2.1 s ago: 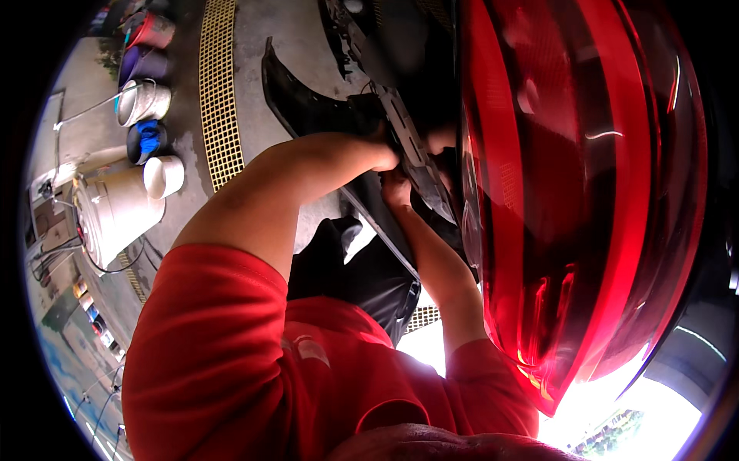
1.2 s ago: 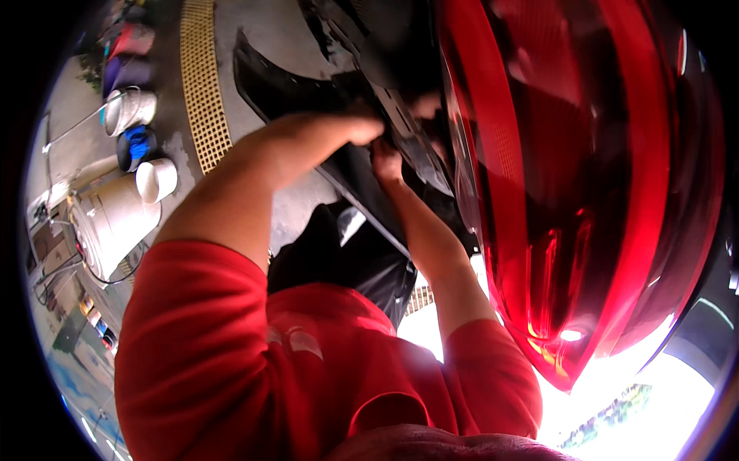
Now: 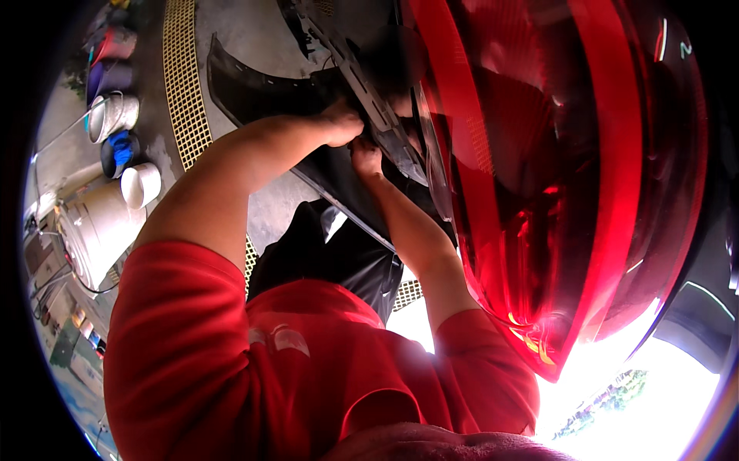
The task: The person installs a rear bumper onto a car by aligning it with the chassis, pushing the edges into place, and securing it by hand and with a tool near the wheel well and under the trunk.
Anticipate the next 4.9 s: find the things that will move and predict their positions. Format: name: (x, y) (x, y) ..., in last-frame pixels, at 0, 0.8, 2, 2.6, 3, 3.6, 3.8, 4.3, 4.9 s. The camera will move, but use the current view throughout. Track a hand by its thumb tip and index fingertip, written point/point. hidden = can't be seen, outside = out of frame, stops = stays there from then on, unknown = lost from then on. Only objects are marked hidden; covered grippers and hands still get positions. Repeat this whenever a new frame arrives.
black rear bumper: (337, 171) (329, 168) (331, 169) (326, 166) (335, 169) (339, 163) (331, 166) (329, 173) (383, 193)
left hand: (345, 132)/(346, 129) (335, 136)/(336, 134) (337, 139)/(339, 137) (333, 147)/(336, 143) (345, 132)/(344, 131) (354, 127)/(352, 124) (341, 148)/(339, 143) (334, 141)/(334, 139) (355, 199)/(348, 183)
right hand: (355, 146)/(354, 144) (346, 148)/(345, 147) (347, 149)/(344, 144) (345, 146)/(345, 145) (351, 142)/(353, 140) (358, 139)/(358, 135) (352, 146)/(348, 142) (344, 149)/(346, 147) (414, 207)/(414, 198)

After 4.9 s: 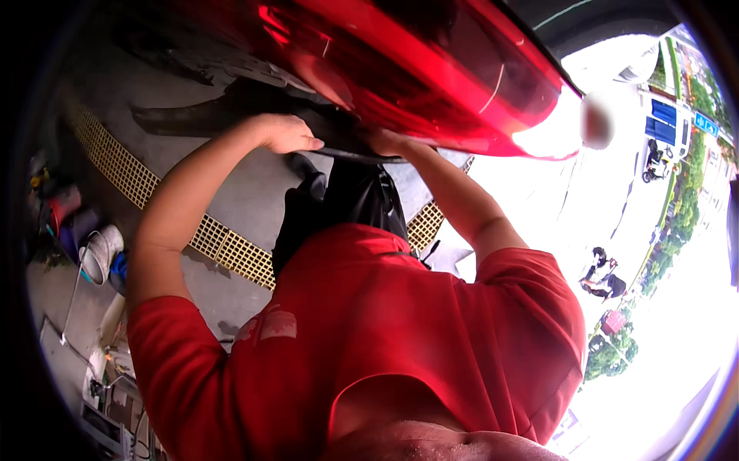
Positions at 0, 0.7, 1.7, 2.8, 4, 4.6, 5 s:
black rear bumper: (333, 129) (351, 133) (398, 115) (483, 91) (476, 89) (469, 102) (470, 102)
left hand: (310, 146)/(300, 139) (298, 141)/(298, 141) (246, 189)/(249, 174) (459, 99)/(449, 101) (459, 105)/(455, 105) (460, 108)/(456, 105) (461, 111)/(458, 104)
right hand: (368, 125)/(364, 118) (451, 110)/(449, 107) (437, 102)/(431, 95) (477, 101)/(469, 100) (472, 75)/(468, 77) (462, 97)/(460, 97) (463, 93)/(461, 91)

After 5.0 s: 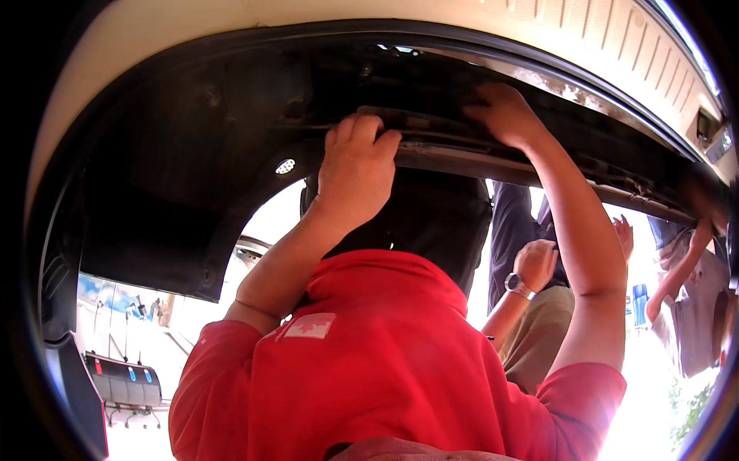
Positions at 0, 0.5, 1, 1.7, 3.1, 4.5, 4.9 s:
black rear bumper: (445, 141) (448, 144) (433, 134) (417, 121) (532, 125) (552, 142) (553, 142)
left hand: (388, 151)/(398, 134) (344, 145)/(356, 127) (343, 127)/(353, 116) (345, 114)/(351, 110) (409, 29)/(401, 31) (418, 57)/(418, 60) (430, 64)/(417, 65)
right hand: (466, 111)/(472, 103) (470, 109)/(482, 108) (472, 119)/(478, 122) (435, 96)/(448, 89) (426, 96)/(437, 79) stops

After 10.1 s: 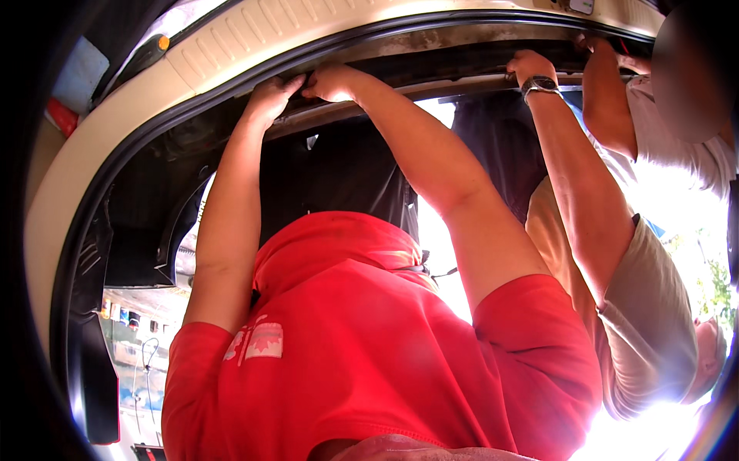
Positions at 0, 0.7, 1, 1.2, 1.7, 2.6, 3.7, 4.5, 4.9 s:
black rear bumper: (410, 80) (411, 79) (412, 77) (413, 78) (412, 78) (406, 78) (404, 77) (402, 80) (443, 76)
left hand: (300, 79)/(293, 90) (301, 78)/(297, 86) (304, 83)/(297, 91) (305, 81)/(296, 91) (307, 77)/(294, 87) (296, 76)/(290, 86) (305, 79)/(303, 85) (303, 85)/(302, 88) (317, 91)/(304, 96)
right hand: (301, 98)/(310, 92) (299, 96)/(308, 89) (301, 97)/(308, 92) (302, 96)/(310, 89) (302, 99)/(311, 90) (302, 96)/(315, 86) (300, 97)/(314, 89) (298, 101)/(309, 90) (349, 114)/(373, 99)

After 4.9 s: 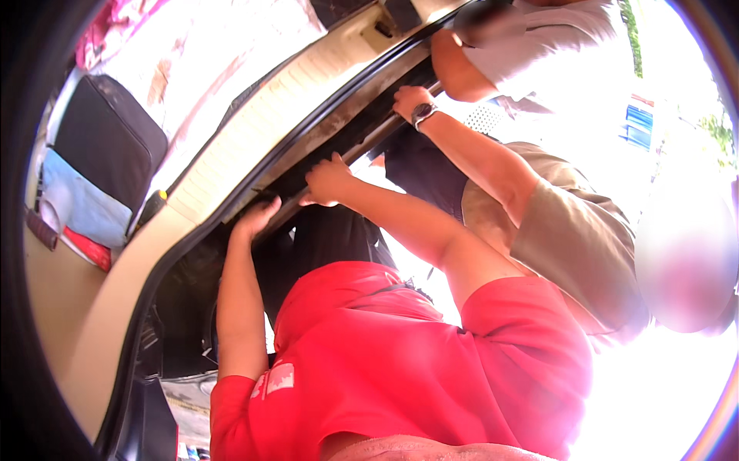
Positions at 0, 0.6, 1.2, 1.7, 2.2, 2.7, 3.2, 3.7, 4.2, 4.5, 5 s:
black rear bumper: (358, 144) (313, 181) (312, 175) (307, 179) (299, 192) (274, 210) (279, 225) (284, 217) stops
left hand: (278, 198)/(273, 206) (279, 199)/(276, 210) (285, 196)/(280, 203) (289, 208)/(273, 200) (264, 237)/(248, 228) (186, 375)/(185, 389) (179, 342)/(170, 337) stops
right hand: (304, 205)/(317, 186) (333, 170)/(333, 167) (342, 168)/(339, 165) (336, 170)/(333, 167) (335, 165)/(332, 162) (342, 156)/(337, 153) (344, 153)/(339, 147) stops

